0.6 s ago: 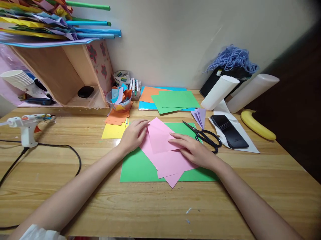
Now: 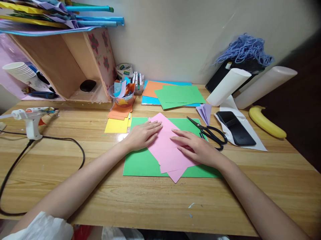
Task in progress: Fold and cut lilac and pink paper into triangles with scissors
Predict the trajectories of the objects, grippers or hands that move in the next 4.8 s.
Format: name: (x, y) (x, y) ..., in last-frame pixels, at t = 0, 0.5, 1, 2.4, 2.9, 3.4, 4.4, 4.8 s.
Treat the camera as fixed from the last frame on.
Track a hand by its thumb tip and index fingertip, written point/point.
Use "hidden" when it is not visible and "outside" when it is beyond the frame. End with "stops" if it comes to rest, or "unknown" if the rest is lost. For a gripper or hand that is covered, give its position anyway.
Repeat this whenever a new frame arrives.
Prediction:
left hand: (168, 139)/(177, 130) (169, 140)/(176, 131) (170, 141)/(176, 130) (170, 141)/(172, 127) (170, 141)/(172, 128) (170, 141)/(171, 126) stops

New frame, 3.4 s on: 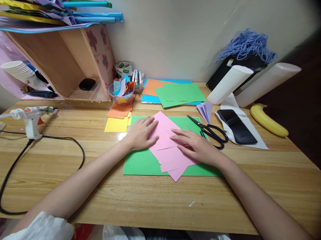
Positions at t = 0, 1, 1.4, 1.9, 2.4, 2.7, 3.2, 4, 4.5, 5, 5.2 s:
left hand: (170, 140)/(171, 124) (170, 140)/(171, 125) (169, 138)/(170, 124) (169, 138)/(170, 125) (169, 139)/(170, 125) (169, 139)/(170, 125) (169, 141)/(172, 126) (172, 142)/(169, 123) (172, 142)/(172, 126) (173, 143)/(175, 128) (174, 144)/(176, 129)
right hand: (192, 149)/(181, 142) (192, 149)/(181, 142) (192, 149)/(182, 140) (191, 149)/(182, 140) (186, 149)/(181, 136) stops

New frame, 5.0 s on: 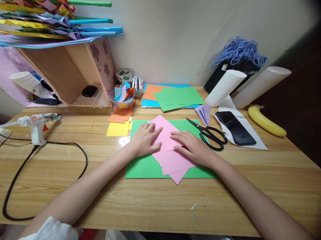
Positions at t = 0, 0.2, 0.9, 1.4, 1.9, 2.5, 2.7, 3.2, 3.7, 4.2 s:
left hand: (174, 146)/(175, 131) (174, 147)/(176, 132) (177, 150)/(179, 134) (182, 154)/(181, 135) (181, 153)/(181, 134) (178, 147)/(179, 132) (177, 144)/(176, 128) (168, 136)/(162, 114) (166, 133)/(163, 116) (172, 139)/(169, 140)
right hand: (187, 150)/(181, 141) (187, 150)/(181, 141) (186, 151)/(181, 140) (183, 150)/(180, 139) (195, 147)/(190, 145) (210, 150)/(206, 153) (210, 151)/(209, 155) (202, 143)/(200, 145) (194, 144)/(194, 145) (204, 136)/(199, 137)

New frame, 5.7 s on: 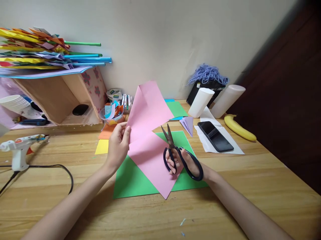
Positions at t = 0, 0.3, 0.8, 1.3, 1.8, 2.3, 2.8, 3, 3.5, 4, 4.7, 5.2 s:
pink paper sheet folded into a triangle: (146, 113) (153, 118) (154, 121) (153, 122) (152, 122) (154, 123) (155, 126) (154, 126) (147, 135) (148, 137) (146, 137) (147, 141)
black scissors: (175, 153) (174, 154) (175, 153) (175, 153) (174, 153) (174, 153) (174, 152) (174, 151) (171, 155) (170, 158) stops
left hand: (143, 130)/(144, 129) (149, 135)/(150, 134) (151, 136)/(151, 136) (151, 136)/(152, 136) (150, 136)/(151, 135) (151, 136)/(151, 134) (153, 137)/(153, 135) (153, 138)/(153, 136) (153, 137)/(153, 142) (154, 138)/(154, 144) (151, 136)/(150, 146) (153, 138)/(152, 148)
right hand: (195, 151)/(179, 161) (189, 152)/(179, 163) (190, 149)/(179, 162) (189, 149)/(180, 161) (183, 153)/(182, 160) (188, 153)/(180, 162) (184, 152)/(182, 161) (182, 154)/(182, 160) (179, 161)/(181, 166) (183, 158)/(177, 169) stops

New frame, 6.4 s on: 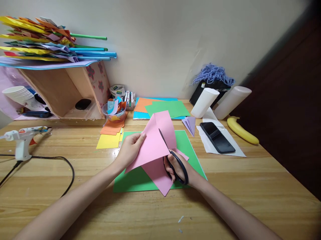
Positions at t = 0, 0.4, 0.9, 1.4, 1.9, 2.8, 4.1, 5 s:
pink paper sheet folded into a triangle: (149, 143) (148, 144) (134, 147) (130, 150) (130, 153) (125, 166) (125, 172) (126, 170)
black scissors: (172, 155) (171, 155) (162, 158) (160, 155) (160, 155) (157, 159) (159, 158) (159, 155)
left hand: (158, 138)/(156, 148) (158, 137)/(156, 146) (154, 134)/(150, 143) (154, 134)/(150, 144) (154, 134)/(148, 144) (154, 135)/(148, 146) (158, 137)/(154, 148) (157, 137)/(153, 148)
right hand: (179, 158)/(180, 168) (178, 159)/(179, 166) (174, 149)/(171, 175) (170, 151)/(170, 171) (166, 155)/(169, 164) (166, 158)/(167, 178) (167, 156)/(165, 170) (164, 153)/(166, 162)

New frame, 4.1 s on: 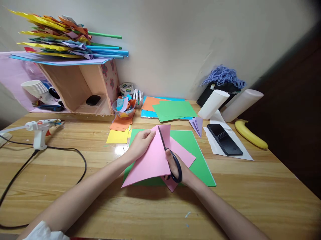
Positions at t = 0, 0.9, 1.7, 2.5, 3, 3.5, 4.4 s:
pink paper sheet folded into a triangle: (150, 161) (149, 160) (131, 152) (136, 150) stops
flat pink paper sheet: (180, 155) (180, 155) (180, 155) (162, 136) (162, 138) (160, 143) (165, 141)
black scissors: (169, 154) (168, 152) (169, 148) (177, 136) (191, 134) (199, 136) (199, 136)
pink paper offcut strip: hidden hidden hidden (182, 133) (179, 132) (192, 140) (185, 128)
left hand: (168, 134)/(163, 145) (168, 134)/(163, 144) (161, 145)/(156, 138) (163, 134)/(159, 138) (158, 133)/(154, 137) (155, 132)/(149, 135) (182, 178)/(183, 161)
right hand: (178, 153)/(173, 166) (174, 150)/(175, 159) (179, 161)/(184, 153) (184, 148)/(191, 142) (200, 143)/(203, 141) (210, 143)/(214, 141) (191, 144)/(192, 144)

